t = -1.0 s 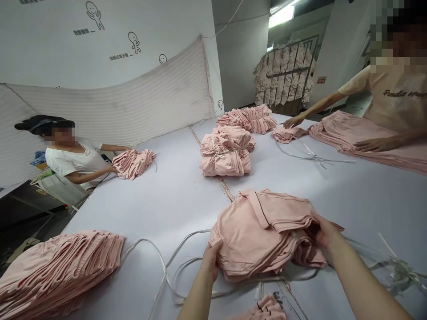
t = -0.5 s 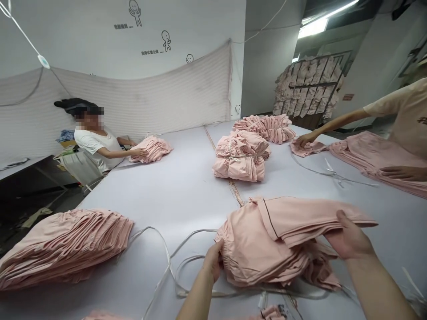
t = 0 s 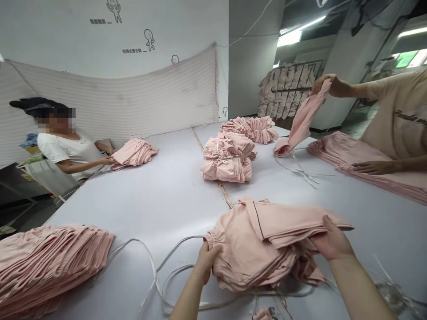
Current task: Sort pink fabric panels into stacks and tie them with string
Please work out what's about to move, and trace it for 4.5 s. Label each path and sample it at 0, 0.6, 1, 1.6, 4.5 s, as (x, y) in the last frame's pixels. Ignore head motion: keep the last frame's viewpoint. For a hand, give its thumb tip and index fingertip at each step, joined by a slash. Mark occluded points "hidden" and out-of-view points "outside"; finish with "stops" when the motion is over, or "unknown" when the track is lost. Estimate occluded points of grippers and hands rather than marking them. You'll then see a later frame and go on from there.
batch of pink trouser panels: (270, 236) outside hidden outside (264, 319)
batch of pink trouser panels: hidden hidden (251, 263) (251, 263) (261, 240)
left hand: (222, 245)/(219, 236) outside unknown
right hand: (321, 217)/(310, 209) (366, 281)/(321, 247) outside outside (301, 233)/(301, 234)

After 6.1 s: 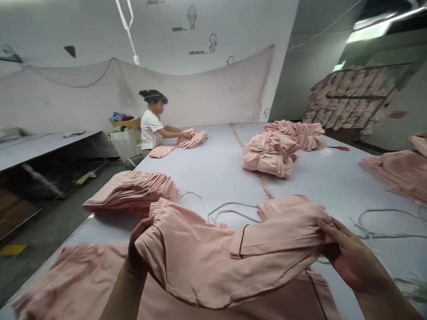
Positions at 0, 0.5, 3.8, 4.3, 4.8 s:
batch of pink trouser panels: (234, 253) (165, 296) (281, 256) stops
batch of pink trouser panels: (284, 206) (284, 206) (305, 209) (314, 194) (313, 197)
left hand: (156, 219)/(162, 218) (44, 277)/(60, 272) (269, 212)/(271, 218) (273, 204)/(272, 205) (267, 208)/(269, 216)
right hand: (316, 222)/(313, 219) (244, 283)/(247, 274) (336, 215)/(327, 214) (344, 176)/(345, 179) (364, 176)/(366, 178)

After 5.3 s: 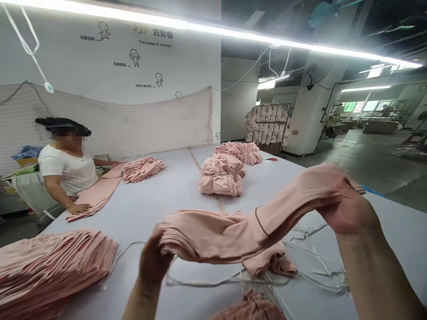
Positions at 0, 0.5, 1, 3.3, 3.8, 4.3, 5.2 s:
batch of pink trouser panels: (254, 229) outside outside outside outside outside hidden
batch of pink trouser panels: (270, 261) (270, 261) (270, 261) (270, 261) (259, 243) (260, 236) (265, 244)
right hand: (337, 179)/(325, 170) (252, 256)/(241, 248) outside outside/(280, 319) (249, 274)/(249, 263) (256, 250)/(253, 247) (291, 238)/(291, 240)

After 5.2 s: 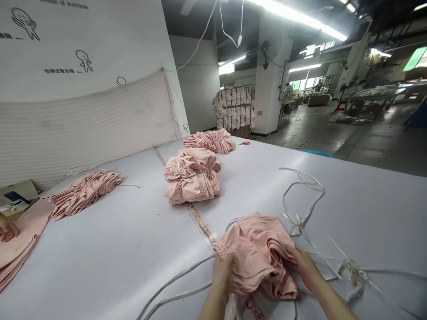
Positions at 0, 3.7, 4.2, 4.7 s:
batch of pink trouser panels: (257, 253) outside stops
bunch of white strings: (173, 289) (180, 290) (184, 309) (174, 303)
right hand: (286, 244)/(286, 244) (252, 292)/(263, 274) (234, 288)/(245, 276) outside

